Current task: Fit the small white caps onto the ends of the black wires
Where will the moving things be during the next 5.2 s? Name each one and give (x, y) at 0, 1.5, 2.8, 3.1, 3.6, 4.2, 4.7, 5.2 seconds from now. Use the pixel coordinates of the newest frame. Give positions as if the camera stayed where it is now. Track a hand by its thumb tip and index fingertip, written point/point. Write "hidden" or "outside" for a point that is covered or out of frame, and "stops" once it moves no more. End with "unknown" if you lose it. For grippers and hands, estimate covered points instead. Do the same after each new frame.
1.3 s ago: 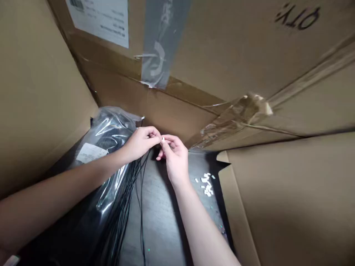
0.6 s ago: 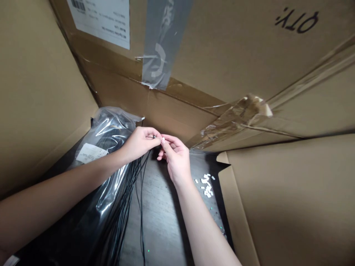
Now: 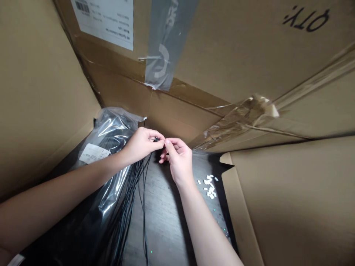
right hand: (165, 139)/(165, 142) (173, 137)/(168, 147) (167, 141)/(165, 144) (171, 139)/(168, 144) (171, 138)/(168, 140) (171, 139)/(168, 141) (170, 141)/(167, 143) (167, 141)/(165, 146)

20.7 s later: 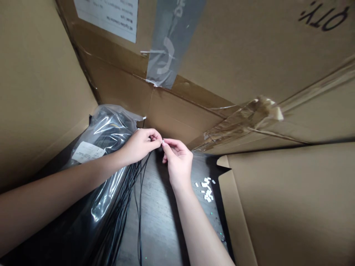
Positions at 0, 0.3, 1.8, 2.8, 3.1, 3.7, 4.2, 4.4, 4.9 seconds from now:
left hand: (161, 141)/(161, 144) (161, 142)/(161, 144) (160, 146)/(158, 149) (163, 148)/(160, 151) (164, 145)/(155, 150) (165, 143)/(150, 145) (162, 138)/(148, 141) (164, 141)/(155, 147) (165, 144)/(165, 149)

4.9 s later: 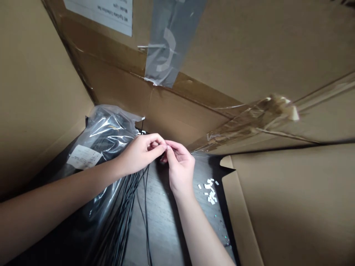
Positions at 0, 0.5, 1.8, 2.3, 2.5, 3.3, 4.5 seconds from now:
left hand: (167, 147)/(166, 152) (161, 143)/(161, 147) (162, 145)/(159, 149) (161, 146)/(158, 150) (161, 145)/(160, 150) stops

